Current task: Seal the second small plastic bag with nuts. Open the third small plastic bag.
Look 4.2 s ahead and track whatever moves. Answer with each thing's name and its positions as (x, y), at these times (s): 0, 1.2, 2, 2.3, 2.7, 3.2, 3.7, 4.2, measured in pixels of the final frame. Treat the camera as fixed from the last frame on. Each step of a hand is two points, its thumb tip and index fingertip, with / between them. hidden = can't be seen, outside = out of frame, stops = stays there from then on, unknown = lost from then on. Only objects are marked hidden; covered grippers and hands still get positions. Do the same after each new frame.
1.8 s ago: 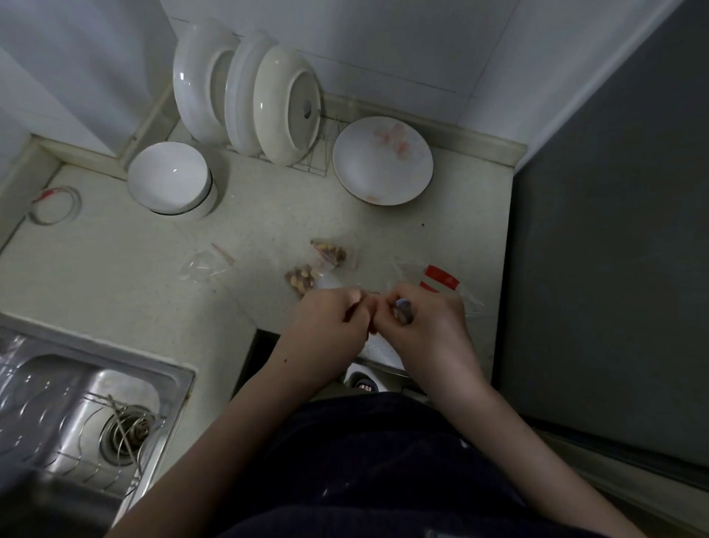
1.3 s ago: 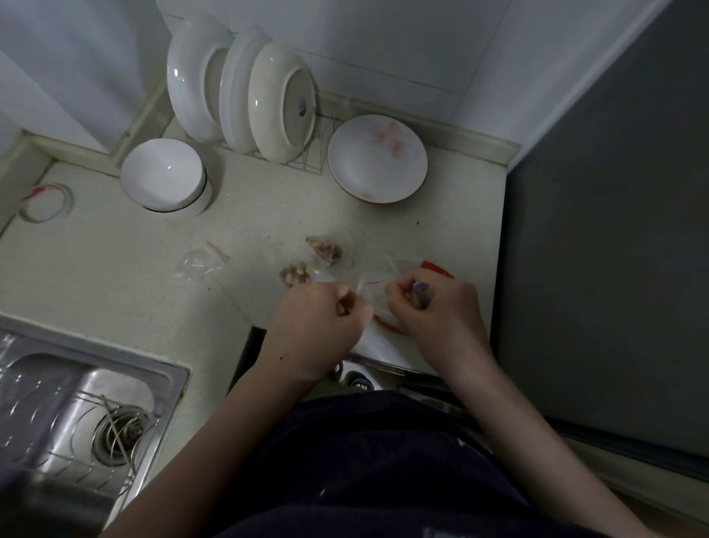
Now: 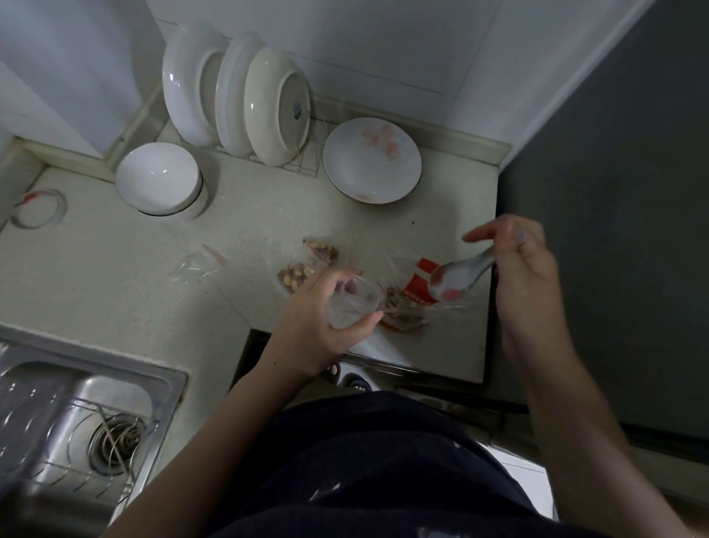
white spoon with red flower pattern: (463, 273) (416, 280) (402, 287) (410, 291) (428, 288) (429, 252) (400, 256) (415, 239)
large clear nut bag with red trim: (415, 297) (408, 283) (401, 284) (409, 287) (420, 303) (404, 285) (397, 290) (397, 290)
small clear zip bag: (352, 303) (344, 299) (338, 297) (340, 297) (352, 299) (351, 291) (347, 286) (338, 285)
left hand: (379, 313)/(363, 278) (367, 307)/(355, 271) (358, 308)/(346, 277) (362, 308)/(351, 277) (373, 311)/(360, 281) (373, 304)/(359, 266) (372, 297)/(359, 256) (365, 291)/(348, 258)
right hand: (503, 222)/(468, 240) (447, 263)/(440, 264) (426, 287)/(426, 285) (424, 289)/(427, 292) (461, 284)/(456, 282) (457, 238)/(457, 249) (428, 240)/(427, 266) (439, 224)/(427, 235)

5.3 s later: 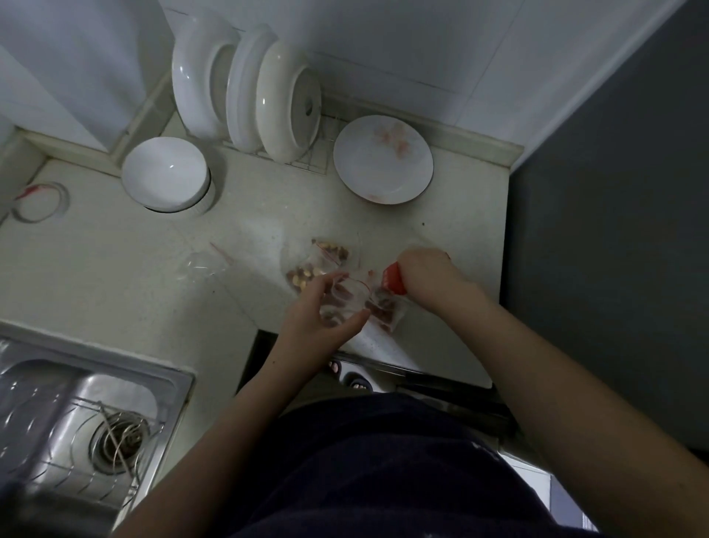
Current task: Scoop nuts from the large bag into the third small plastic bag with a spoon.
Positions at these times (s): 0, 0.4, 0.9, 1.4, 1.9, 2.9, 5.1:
white spoon with red flower pattern: (417, 287) (413, 296) (448, 282) (466, 280) (464, 275) (430, 285) (428, 300)
large clear nut bag with red trim: (388, 295) (419, 299) (450, 285) (447, 290) (439, 288) (427, 301) (429, 300)
left hand: (365, 312)/(350, 273) (368, 312)/(348, 272) (373, 316)/(358, 280) (372, 321)/(358, 285) (372, 319)/(357, 283) (391, 321)/(376, 274) (370, 315)/(356, 273)
right hand: (409, 279)/(409, 286) (422, 304)/(428, 311) (462, 287)/(467, 285) (495, 275)/(489, 280) (488, 261)/(484, 278) (460, 269)/(451, 285) (468, 273)/(452, 287)

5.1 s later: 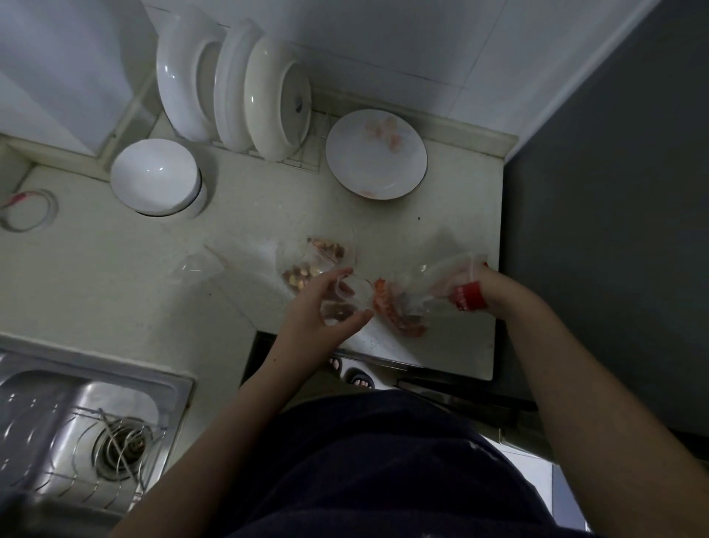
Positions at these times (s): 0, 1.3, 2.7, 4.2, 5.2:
white spoon with red flower pattern: (427, 295) (471, 264) (389, 270) hidden (467, 286)
large clear nut bag with red trim: (428, 295) (440, 280) (413, 296) (404, 290) (464, 295)
left hand: (368, 313)/(353, 271) (376, 313)/(360, 273) (383, 308)/(366, 269) (370, 316)/(354, 271) (376, 325)/(360, 281)
right hand: (465, 266)/(449, 280) (492, 254)/(485, 258) (414, 258)/(405, 263) (416, 267)/(413, 267) (502, 281)/(484, 278)

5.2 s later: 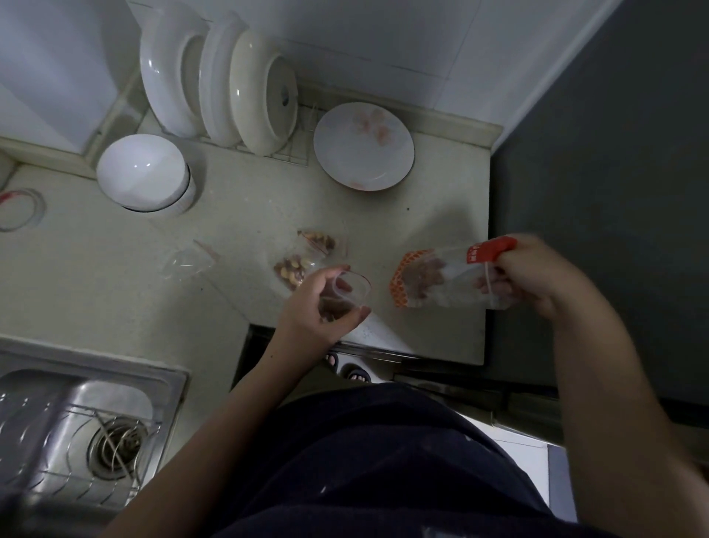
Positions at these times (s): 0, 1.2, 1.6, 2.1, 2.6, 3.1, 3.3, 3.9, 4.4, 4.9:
white spoon with red flower pattern: (454, 270) (440, 265) (437, 257) (385, 270) (469, 265) (436, 272) (425, 274) (399, 279) (401, 272) (439, 257)
large clear nut bag with red trim: (450, 276) (410, 277) (409, 289) (409, 289) (409, 289) (393, 280) (384, 276) (409, 271) (414, 271) (427, 263)
small clear zip bag: (343, 295) (345, 303) (348, 298) (350, 292) (347, 291) (343, 290) (336, 288) (330, 287) (347, 292) (353, 288)
left hand: (365, 309)/(349, 268) (367, 317)/(351, 275) (371, 313)/(355, 271) (375, 304)/(359, 266) (370, 303)/(353, 262) (364, 299)/(348, 260) (357, 299)/(341, 260) (352, 299)/(336, 260) (366, 308)/(356, 281) (374, 296)/(362, 284)
right hand: (488, 263)/(470, 261) (467, 249)/(461, 258) (470, 240)/(461, 247) (406, 257)/(397, 268) (491, 246)/(481, 256) (394, 261)/(399, 261) (406, 263)/(397, 261) (414, 268)/(422, 274) (422, 259)/(426, 272) (463, 242)/(455, 244)

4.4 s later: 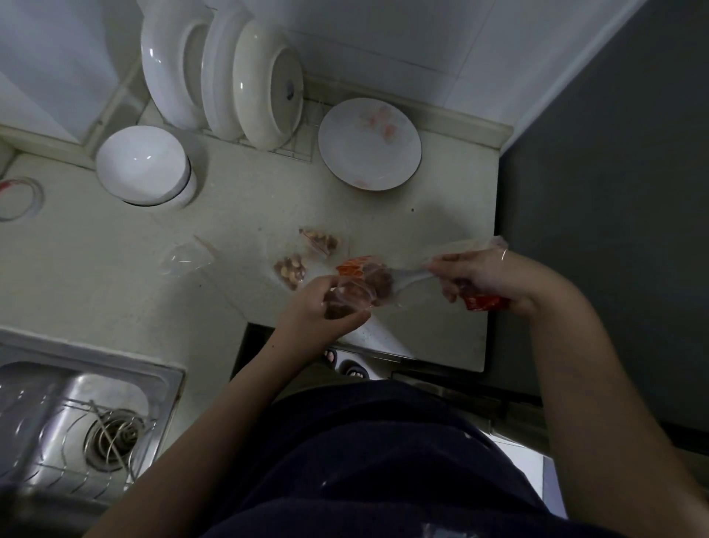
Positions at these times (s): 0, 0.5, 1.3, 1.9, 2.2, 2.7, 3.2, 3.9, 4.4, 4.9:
white spoon with red flower pattern: (403, 278) (443, 265) (449, 260) (430, 253) (407, 266) (437, 246) hidden hidden hidden (418, 292)
large clear nut bag with red trim: (417, 280) (430, 273) (424, 281) (413, 301) (413, 301) (413, 301) (390, 302) (394, 295) (406, 293) (418, 291)
small clear zip bag: (347, 297) (353, 293) (379, 301) (363, 290) (361, 290) (354, 290) (345, 285) (330, 286) stops
left hand: (366, 313)/(356, 286) (374, 302)/(363, 288) (397, 317)/(384, 273) (385, 301)/(369, 261) (389, 300)/(374, 259) (377, 301)/(359, 263) (366, 296)/(349, 264) (351, 298)/(335, 267) stops
right hand: (425, 265)/(429, 279) (468, 250)/(460, 253) (478, 245)/(469, 257) (468, 232)/(455, 246) (429, 244)/(429, 270) (468, 228)/(462, 240) (414, 279)/(407, 288) (395, 286)/(402, 272) unknown

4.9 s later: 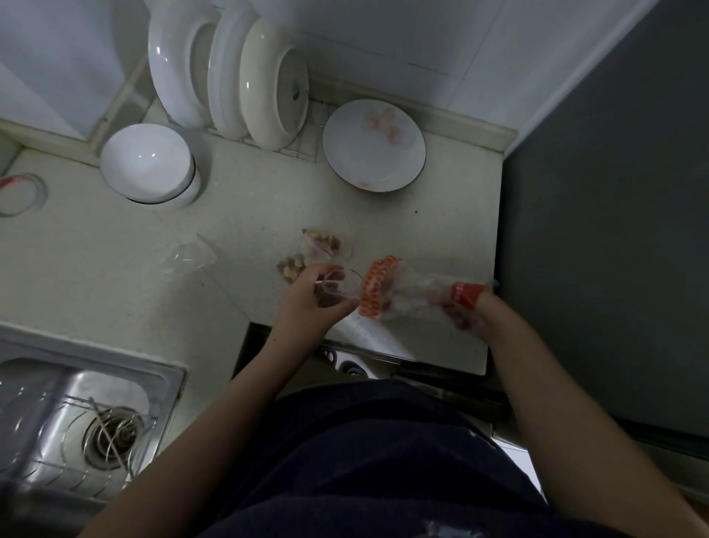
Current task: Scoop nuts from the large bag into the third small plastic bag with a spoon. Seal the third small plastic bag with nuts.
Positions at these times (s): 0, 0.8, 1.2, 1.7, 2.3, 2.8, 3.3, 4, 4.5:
white spoon with red flower pattern: (421, 294) (447, 283) (449, 276) (457, 253) (460, 243) (385, 253) (399, 212) (384, 216) (377, 232)
large clear nut bag with red trim: (421, 293) (456, 285) (455, 283) (416, 276) (400, 276) stops
small clear zip bag: (337, 287) (343, 292) (342, 292) (344, 289) (358, 274) (353, 272) (274, 260) (266, 261) (266, 261)
left hand: (357, 300)/(342, 269) (365, 302)/(349, 273) (364, 305)/(348, 275) (366, 304)/(351, 274) (380, 288)/(364, 252) (377, 283)/(364, 248) (293, 271)/(277, 248) (250, 252)/(232, 241) (185, 260)/(181, 261)
right hand: (433, 302)/(439, 297) (486, 283)/(470, 279) (495, 288)/(476, 282) (494, 247)/(482, 254) (506, 241)/(489, 244) (421, 250)/(403, 252) (446, 217)/(427, 227) (428, 222)/(405, 231) (417, 214)/(402, 225)

